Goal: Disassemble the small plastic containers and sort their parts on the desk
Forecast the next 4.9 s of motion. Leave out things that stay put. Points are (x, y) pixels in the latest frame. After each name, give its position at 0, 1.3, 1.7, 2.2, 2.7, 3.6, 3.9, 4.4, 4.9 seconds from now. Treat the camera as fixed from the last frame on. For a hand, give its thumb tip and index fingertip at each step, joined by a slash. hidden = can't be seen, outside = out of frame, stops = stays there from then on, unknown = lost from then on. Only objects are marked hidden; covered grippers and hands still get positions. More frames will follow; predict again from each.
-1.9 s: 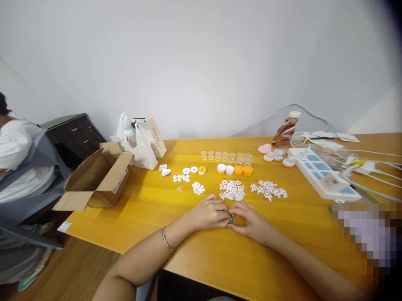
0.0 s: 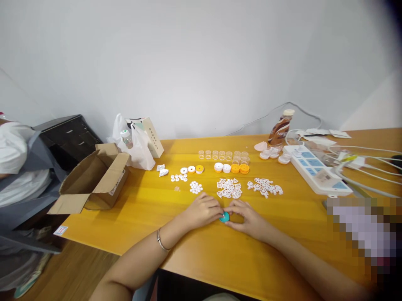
teal round cap: (225, 217) (224, 216) (224, 216) (223, 216) (223, 216) (224, 216) (224, 216) (185, 168) (184, 169)
tiny clear plastic piece: hidden (221, 207) (187, 178) hidden hidden hidden hidden hidden hidden
left hand: (223, 216)/(221, 214) (222, 209)/(221, 209) (186, 181)/(186, 182) (179, 187)/(179, 190) (178, 188)/(179, 191) (225, 225)/(225, 214) (224, 222)/(225, 213) (185, 172)/(184, 167) (183, 172)/(184, 167)

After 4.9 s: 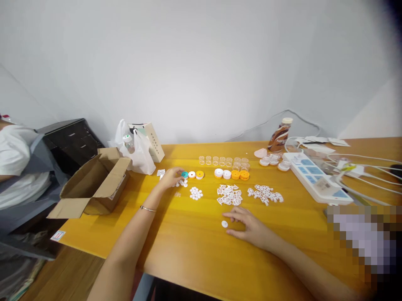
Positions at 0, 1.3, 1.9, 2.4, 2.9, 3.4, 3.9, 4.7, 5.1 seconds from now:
small white disc: (224, 224) (225, 225) (226, 228) (228, 234) (203, 203) (185, 181) (190, 183) stops
clear plastic jar: (284, 165) (284, 165) (286, 164) (282, 164) (237, 216) (227, 225) (225, 219) (229, 226) (228, 227)
white round cap: (283, 167) (283, 167) (283, 166) (282, 165) (233, 218) (225, 228) (225, 220) (228, 226) (228, 229)
left hand: (183, 177)/(185, 172) (227, 230)/(228, 224) (227, 230)/(228, 229) (228, 237)/(229, 236) (189, 180)/(190, 181) (193, 182)/(194, 180) (230, 234)/(221, 218) (230, 240)/(222, 225) (231, 244)/(224, 224)
right hand: (227, 229)/(222, 218) (226, 231)/(222, 220) (283, 161)/(285, 156) (279, 162)/(287, 160) (238, 221)/(236, 212) (228, 231)/(225, 222) (225, 224)/(228, 223) (223, 224)/(224, 223) (226, 233)/(227, 217)

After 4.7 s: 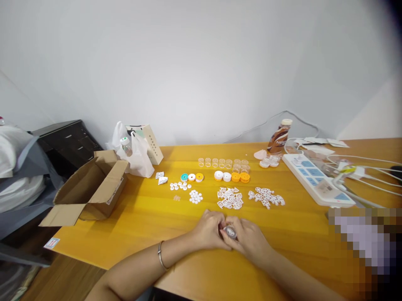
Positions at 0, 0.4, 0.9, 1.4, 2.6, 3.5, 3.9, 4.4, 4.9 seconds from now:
clear plastic jar: (230, 232) (230, 233) (231, 233) (232, 233) (232, 234) (232, 235) (232, 233) (232, 231) (227, 208)
left hand: (231, 246)/(222, 230) (232, 250)/(224, 229) (232, 247)/(225, 230) (232, 247)/(225, 230) (231, 244)/(225, 229) (231, 246)/(225, 230) (232, 246)/(224, 233) (225, 243)/(234, 215) (228, 210)/(227, 197)
right hand: (224, 230)/(225, 228) (227, 239)/(228, 222) (231, 236)/(227, 224) (232, 235)/(229, 223) (232, 235)/(228, 234) (231, 235)/(228, 234) (231, 236)/(227, 231) (230, 236)/(232, 234) (228, 236)/(232, 232)

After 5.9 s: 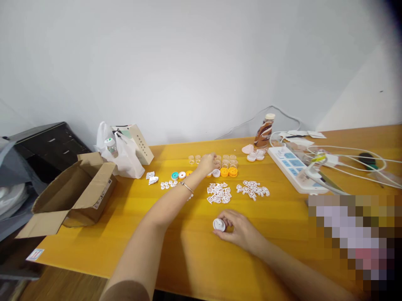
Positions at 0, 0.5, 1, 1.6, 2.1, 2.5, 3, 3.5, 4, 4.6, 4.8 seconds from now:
small round white piece: hidden hidden (217, 225) (207, 207) (215, 209) (217, 212) stops
left hand: (219, 165)/(217, 158) (216, 230)/(223, 222) (218, 229)/(221, 225) (210, 211)/(209, 209) (218, 214)/(218, 210) (222, 220)/(218, 213) (223, 221)/(215, 213) (220, 219)/(219, 212) (217, 216)/(220, 209) (216, 218)/(217, 218) (216, 219)/(219, 217)
right hand: (217, 230)/(220, 226) (216, 228)/(222, 227) (218, 229)/(222, 228) (217, 236)/(214, 228) (220, 216)/(220, 209) (219, 216)/(218, 209) (220, 218)/(217, 210) (220, 216)/(218, 212) (220, 214)/(219, 210) (221, 216)/(221, 217) (222, 213)/(221, 214)

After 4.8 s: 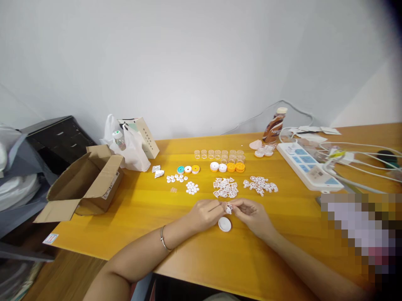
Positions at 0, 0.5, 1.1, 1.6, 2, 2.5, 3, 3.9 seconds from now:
small round white piece: (227, 207) (223, 201) (223, 202) (209, 185) (206, 182) (207, 184) (221, 197) hidden
white cutout plastic piece: (229, 211) (228, 203) (228, 208) (239, 188) (222, 188) (216, 190) hidden hidden
left hand: (224, 213)/(226, 211) (226, 208)/(226, 201) (228, 210)/(225, 201) (212, 188)/(210, 185) (208, 185)/(210, 180) (208, 185)/(211, 179) (221, 199)/(218, 196) (220, 199)/(217, 200)
right hand: (231, 207)/(229, 208) (229, 208)/(226, 202) (233, 208)/(229, 211) (243, 192)/(240, 192) (224, 188)/(221, 191) (218, 188)/(217, 190) (225, 201)/(220, 197) (227, 198)/(226, 199)

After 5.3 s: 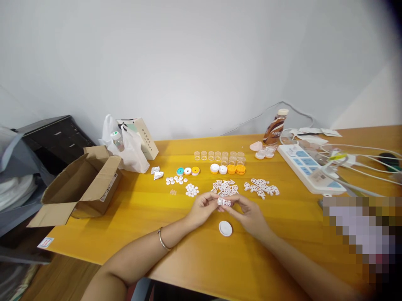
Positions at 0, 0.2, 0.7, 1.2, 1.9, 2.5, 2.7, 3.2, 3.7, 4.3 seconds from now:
white round cap: (225, 228) (225, 228) (225, 228) (225, 228) (225, 228) (225, 228) (225, 228) (225, 228) (225, 224) (235, 180)
small round white piece: (220, 201) (222, 200) (211, 190) (212, 190) (221, 200) (266, 183) (264, 185) hidden hidden hidden
white cutout plastic piece: (227, 202) (228, 202) (234, 190) (221, 191) hidden hidden hidden hidden hidden hidden
left hand: (221, 200)/(224, 200) (223, 207)/(226, 193) (213, 194)/(214, 187) (213, 195)/(214, 186) (219, 200)/(220, 198) (217, 198)/(222, 195) (219, 202)/(225, 199) (223, 244)/(227, 223) (224, 236)/(222, 221) (225, 236)/(226, 221)
right hand: (224, 207)/(222, 202) (225, 205)/(224, 200) (235, 193)/(235, 188) (219, 191)/(219, 187) (224, 205)/(221, 201) (262, 180)/(264, 184) (262, 183)/(264, 189) (254, 184)/(259, 187) (224, 232)/(224, 223) (236, 184)/(236, 174)

